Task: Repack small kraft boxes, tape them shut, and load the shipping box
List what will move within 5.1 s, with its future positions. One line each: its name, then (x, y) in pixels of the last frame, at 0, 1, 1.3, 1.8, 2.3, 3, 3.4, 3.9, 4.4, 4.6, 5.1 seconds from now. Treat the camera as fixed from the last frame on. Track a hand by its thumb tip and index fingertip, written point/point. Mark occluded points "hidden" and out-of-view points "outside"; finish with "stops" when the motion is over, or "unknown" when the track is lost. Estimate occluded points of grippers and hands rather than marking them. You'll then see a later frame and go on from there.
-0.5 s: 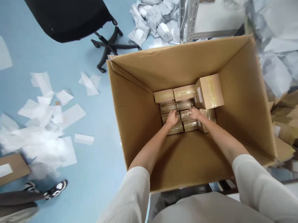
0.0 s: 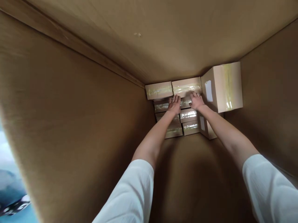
long taped kraft box with white label: (187, 87) (192, 111) (202, 122) outside outside outside outside outside outside stops
left hand: (181, 108)/(181, 96) (182, 118)/(180, 99) (185, 138)/(192, 108) (278, 211)/outside unknown
right hand: (186, 104)/(188, 92) (185, 121)/(180, 102) (196, 137)/(191, 110) (288, 218)/outside unknown

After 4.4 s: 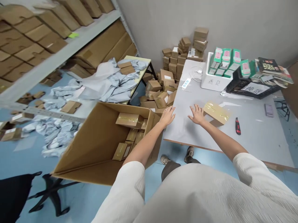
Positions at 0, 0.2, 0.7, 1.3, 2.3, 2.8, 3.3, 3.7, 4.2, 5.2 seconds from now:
small taped kraft box with white label: (121, 152) (121, 152) (121, 152) (121, 152) (125, 145) (112, 134) (128, 109) (170, 107) (187, 106) (186, 109)
left hand: (174, 114)/(175, 108) (154, 119)/(155, 111) (116, 142)/(116, 136) (127, 150)/(120, 150) (130, 146)/(118, 145) (109, 142)/(104, 129) (119, 120)/(121, 101) (163, 115)/(168, 100) (187, 112)/(182, 100) (185, 107)/(180, 106)
right hand: (188, 116)/(190, 107) (172, 119)/(172, 109) (133, 129)/(131, 123) (131, 140)/(128, 139) (135, 141)/(126, 137) (120, 136)/(107, 127) (136, 118)/(127, 102) (176, 115)/(174, 100) (204, 114)/(205, 104) (197, 114)/(197, 107)

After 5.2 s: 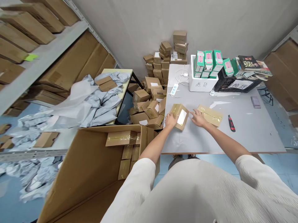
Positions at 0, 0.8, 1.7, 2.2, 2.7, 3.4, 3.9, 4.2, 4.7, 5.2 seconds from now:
long taped kraft box with white label: (209, 117) (209, 117) (205, 116) (205, 113) (203, 111) (193, 116) (193, 116) (193, 116) (201, 116) (204, 119)
small taped kraft box with white label: (179, 116) (174, 117) (171, 116) stops
left hand: (178, 116)/(173, 114) (168, 119)/(169, 120) (199, 117)/(201, 112) (204, 114)/(203, 107) (202, 117)/(198, 110) (194, 124)/(192, 116) (194, 128)/(194, 119) (192, 127)/(192, 119) (192, 121)/(193, 116) (195, 118)/(194, 112)
right hand: (192, 120)/(190, 112) (179, 126)/(177, 120) (207, 121)/(206, 114) (210, 116)/(210, 109) (212, 109)/(210, 108) (200, 117)/(198, 120) (197, 112)/(197, 106) (197, 111)/(196, 105) (207, 119)/(213, 117) (216, 116)/(218, 114)

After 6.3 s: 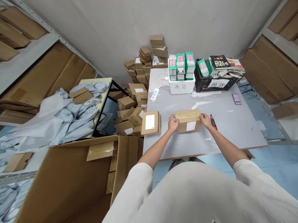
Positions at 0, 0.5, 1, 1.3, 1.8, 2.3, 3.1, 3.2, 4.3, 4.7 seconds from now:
long taped kraft box with white label: (188, 121) (188, 123) (188, 116) (187, 118) (188, 121) (189, 121) (192, 124) (191, 124) (178, 123) (184, 119)
right hand: (200, 115)/(200, 114) (199, 117)/(199, 115) (198, 112)/(200, 108) (198, 117)/(200, 113) (199, 119)/(200, 115) (197, 113)/(200, 109) (201, 119)/(200, 118) (200, 120)/(200, 119) (185, 119)/(188, 114) (192, 116)/(193, 111)

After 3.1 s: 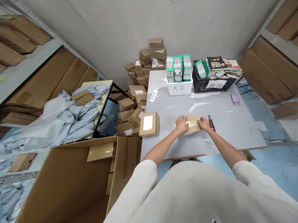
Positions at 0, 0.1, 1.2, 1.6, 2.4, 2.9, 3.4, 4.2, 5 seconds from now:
long taped kraft box with white label: (190, 125) (189, 125) (175, 124) (182, 119) (184, 118) (178, 118) (180, 119) (185, 121) (185, 120)
left hand: (186, 123)/(188, 119) (189, 126)/(189, 122) (179, 122)/(179, 117) (180, 121)/(181, 114) (190, 118)/(190, 113) (176, 117)/(174, 113) (170, 122)/(169, 114) (180, 128)/(183, 124) (180, 132)/(183, 123)
right hand: (198, 120)/(198, 118) (198, 121)/(198, 119) (183, 120)/(186, 115) (189, 117)/(190, 112) (195, 113)/(194, 108) (188, 118)/(189, 116) (189, 119)/(190, 117) (207, 123)/(208, 120) (210, 122)/(211, 121)

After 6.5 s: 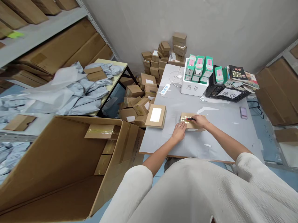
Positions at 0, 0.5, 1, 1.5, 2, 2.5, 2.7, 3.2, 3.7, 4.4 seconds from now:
red and black utility knife: (190, 119) (190, 120) (192, 120) (196, 120) (205, 121) (206, 122) (208, 121) (212, 123) (210, 123) (208, 123)
left hand: (183, 132)/(188, 124) (183, 132)/(187, 124) (183, 132)/(186, 124) (183, 132)/(186, 123) (184, 131)/(186, 123) (190, 128)/(193, 121) (190, 129)/(193, 122) (188, 129)/(192, 122) (192, 130)/(194, 122) (194, 131)/(196, 123)
right hand: (192, 120)/(191, 121) (192, 120)/(192, 121) (194, 120)/(194, 121) (197, 121)/(198, 122) (208, 121)/(207, 122) (209, 122)/(208, 123) (211, 122)/(210, 123) (213, 125)/(212, 125) (211, 125)/(209, 126) (209, 126)/(208, 126)

